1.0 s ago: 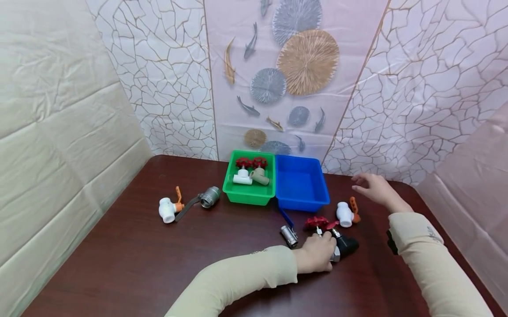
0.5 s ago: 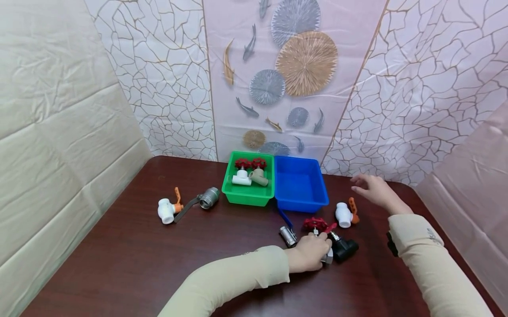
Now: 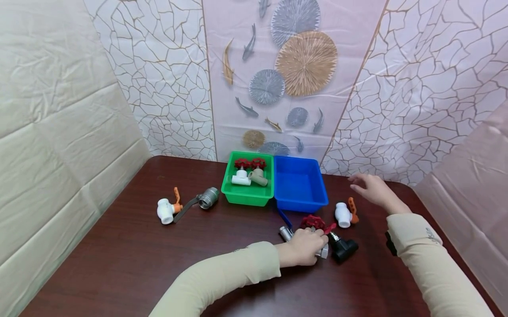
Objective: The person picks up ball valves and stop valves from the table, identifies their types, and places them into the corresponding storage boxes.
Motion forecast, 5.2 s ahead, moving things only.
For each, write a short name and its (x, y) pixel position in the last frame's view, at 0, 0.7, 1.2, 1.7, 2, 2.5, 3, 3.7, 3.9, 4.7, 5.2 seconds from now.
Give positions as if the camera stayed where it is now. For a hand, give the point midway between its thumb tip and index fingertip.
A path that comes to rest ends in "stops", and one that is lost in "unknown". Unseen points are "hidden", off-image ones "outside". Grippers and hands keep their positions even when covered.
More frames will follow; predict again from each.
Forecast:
silver stop valve with red handwheel: (316, 237) (307, 224) (295, 214) (275, 198) (261, 193) (248, 186) (242, 176) (241, 169) stops
left hand: (322, 250) (324, 237) (313, 229) (290, 214) (276, 209) (259, 203) (255, 191) (253, 183) (254, 181) (256, 186) (255, 189)
right hand: (353, 183) (349, 182) (343, 183) (335, 185) (328, 184) (303, 191) (279, 186) (274, 186) unknown

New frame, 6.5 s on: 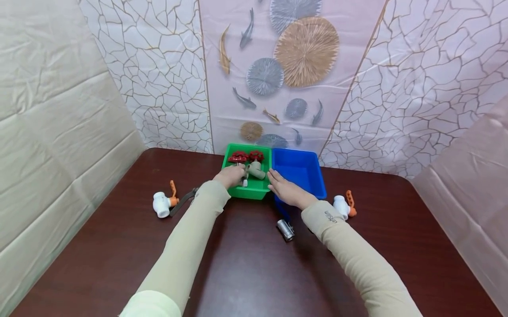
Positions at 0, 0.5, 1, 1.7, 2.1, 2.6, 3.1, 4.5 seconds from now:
left hand: (251, 183) (250, 182) (250, 181) (248, 181) (247, 182) (248, 181) (252, 180) (222, 166)

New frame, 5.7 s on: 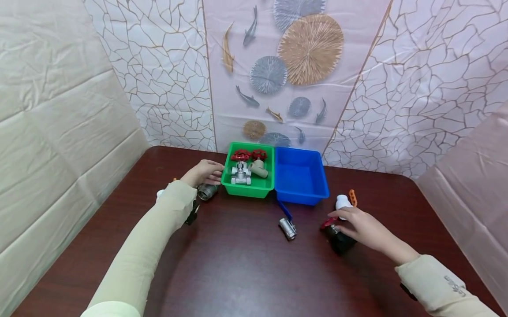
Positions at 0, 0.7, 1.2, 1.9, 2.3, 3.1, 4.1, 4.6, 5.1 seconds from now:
black stop valve with red handwheel: (340, 239) (340, 239) (340, 240) (337, 239) (335, 236) (336, 217) (314, 194) (300, 181) (275, 171)
right hand: (336, 221) (341, 233) (338, 244) (335, 246) (334, 243) (333, 225) (311, 203) (298, 189) (274, 177)

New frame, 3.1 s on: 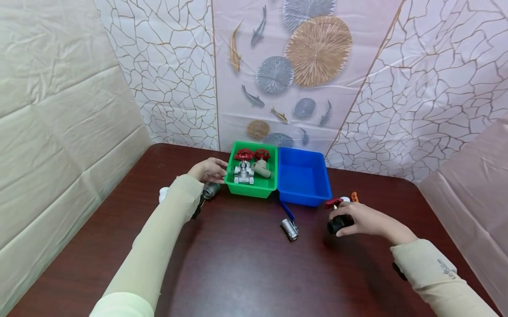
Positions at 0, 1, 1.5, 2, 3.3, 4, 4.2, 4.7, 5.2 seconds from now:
black stop valve with red handwheel: (340, 219) (318, 196) (304, 182) (280, 171) (261, 170) (260, 174) stops
right hand: (336, 227) (315, 204) (302, 190) (278, 177) (259, 174) (260, 179) (259, 179) stops

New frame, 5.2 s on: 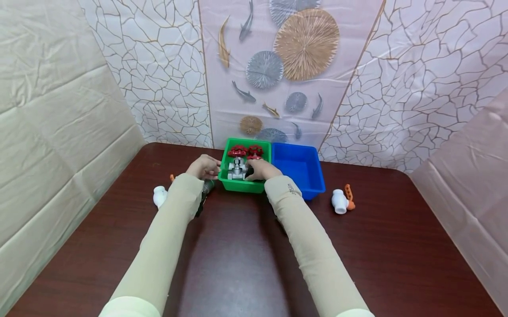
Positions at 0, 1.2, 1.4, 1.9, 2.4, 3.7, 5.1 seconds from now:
left hand: (227, 167) (226, 168) (226, 168) (227, 169) (225, 169) (202, 170) (185, 191)
right hand: (250, 173) (256, 171) (257, 171) (263, 170) (271, 170) (313, 177) (334, 182)

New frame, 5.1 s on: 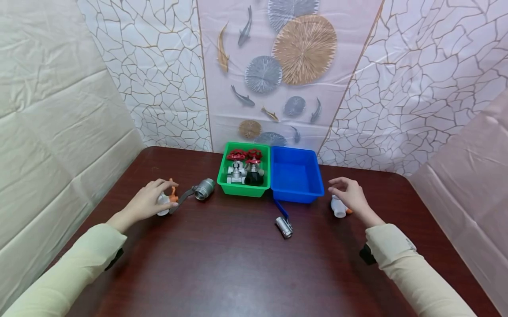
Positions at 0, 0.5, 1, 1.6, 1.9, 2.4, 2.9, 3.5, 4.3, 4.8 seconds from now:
grey metal ball valve with long dark lever: (203, 189) (203, 189) (203, 189) (203, 189) (203, 188) (205, 188) (207, 188) (206, 188) (201, 169) (207, 155)
left hand: (184, 195) (193, 192) (203, 191) (209, 188) (212, 188) (217, 189) (219, 191) (216, 191) (209, 171) (216, 158)

